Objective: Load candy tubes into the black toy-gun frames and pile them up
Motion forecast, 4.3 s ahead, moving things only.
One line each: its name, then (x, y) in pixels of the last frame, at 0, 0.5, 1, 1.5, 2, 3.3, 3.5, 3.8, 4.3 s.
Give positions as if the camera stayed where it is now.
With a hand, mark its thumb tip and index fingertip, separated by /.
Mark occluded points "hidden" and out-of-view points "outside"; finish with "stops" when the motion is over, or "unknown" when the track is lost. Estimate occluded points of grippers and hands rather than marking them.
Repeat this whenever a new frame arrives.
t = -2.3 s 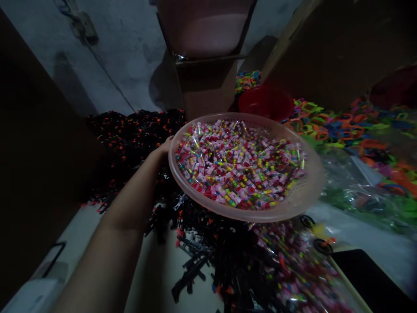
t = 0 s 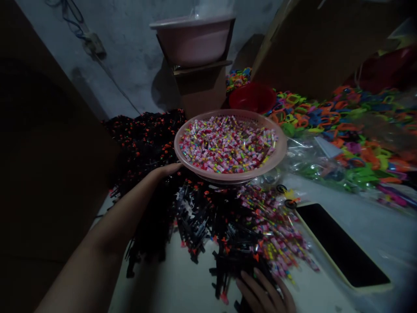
heap of black toy-gun frames: (205, 224) (201, 242) (200, 247) (218, 254) (227, 264) (224, 309) stops
candy tube: hidden hidden hidden hidden hidden hidden (296, 245) (311, 267) hidden

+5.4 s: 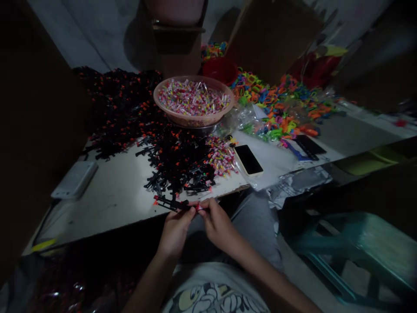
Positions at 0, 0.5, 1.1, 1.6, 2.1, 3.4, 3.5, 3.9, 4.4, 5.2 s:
black toy-gun frame: (173, 204) (176, 208) (176, 210) (175, 212) (177, 212) (105, 188) stops
candy tube: (201, 209) (201, 206) (200, 212) (198, 218) (197, 218) (109, 209) (101, 208) stops
black toy-gun frame: hidden hidden hidden hidden hidden (156, 187) (156, 187) (156, 190) (145, 195) (178, 199)
candy tube: hidden hidden hidden hidden hidden (218, 182) (220, 181) (214, 192) (200, 207) (205, 202)
left hand: (194, 209)/(192, 204) (195, 207)/(202, 199) (195, 207)/(202, 201) (195, 213)/(200, 206) (194, 212)/(201, 207) (126, 196)/(112, 189) (147, 194)/(137, 186) (164, 196)/(160, 196) (150, 200)/(141, 196) (197, 200)/(187, 197)
right hand: (202, 212)/(200, 213) (201, 218)/(201, 211) (198, 220)/(198, 211) (195, 224)/(195, 217) (194, 223)/(195, 216) (219, 184)/(218, 183) (221, 183)/(221, 181) (217, 191)/(219, 194) (202, 204)/(195, 209) (207, 204)/(206, 203)

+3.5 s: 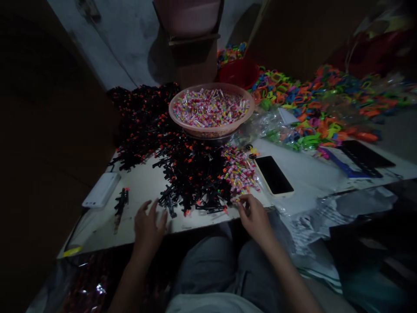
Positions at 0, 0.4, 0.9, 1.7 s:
black toy-gun frame: (169, 203) (168, 205) (158, 210) (186, 225)
candy tube: (237, 201) (229, 218) (211, 235) (217, 232)
left hand: (158, 211)/(151, 201) (175, 214)/(172, 213) (161, 217)/(154, 211) (206, 232)/(196, 222)
right hand: (238, 204)/(238, 201) (232, 218)/(234, 220) (213, 233)/(206, 235) (218, 236)/(218, 234)

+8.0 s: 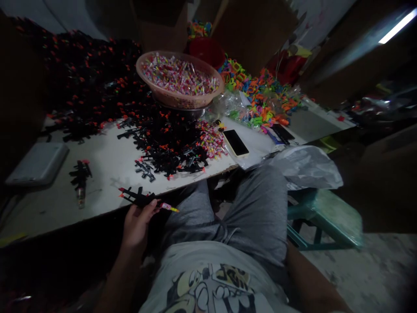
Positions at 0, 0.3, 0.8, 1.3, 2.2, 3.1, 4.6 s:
black toy-gun frame: (139, 198) (141, 200) (150, 196) (133, 198) (84, 176) (91, 171) (91, 171)
candy tube: (167, 207) (170, 210) (178, 209) (162, 206) hidden (85, 197) (85, 197)
black toy-gun frame: (145, 170) (145, 170) (145, 170) (145, 170) (145, 170) (140, 177) (180, 169)
candy tube: hidden hidden hidden hidden hidden (220, 146) (204, 161)
left hand: (157, 200)/(152, 199) (156, 202)/(151, 200) (166, 200)/(161, 197) (147, 197)/(143, 195) (94, 182)/(84, 176) (148, 181)/(135, 177) (193, 177)/(183, 176)

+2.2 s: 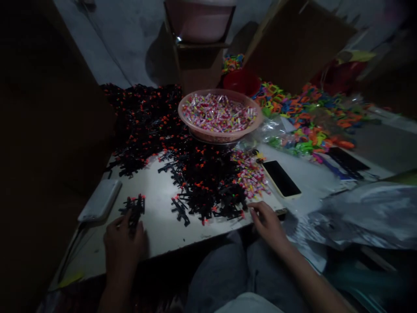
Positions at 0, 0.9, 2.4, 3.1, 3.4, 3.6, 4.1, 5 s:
black toy-gun frame: (180, 210) (181, 217) (227, 227) (226, 227) (229, 228) (226, 227) (145, 208) (166, 202)
candy tube: hidden (285, 209) (263, 228) (259, 230) (257, 228) (255, 229) (222, 229) (162, 229)
black toy-gun frame: hidden hidden hidden hidden hidden hidden (189, 203) (234, 237)
left hand: (144, 220)/(137, 212) (189, 223)/(176, 215) (242, 235)/(228, 227) (240, 233)/(232, 228) (238, 227)/(234, 221) (235, 225)/(230, 223) (146, 216)/(135, 211) (234, 234)/(232, 240)
right hand: (254, 213)/(250, 210) (262, 206)/(258, 204) (249, 238)/(249, 237) (246, 240)/(244, 236) (240, 233)/(241, 233) (238, 232)/(238, 231) (258, 205)/(258, 200) (250, 228)/(245, 220)

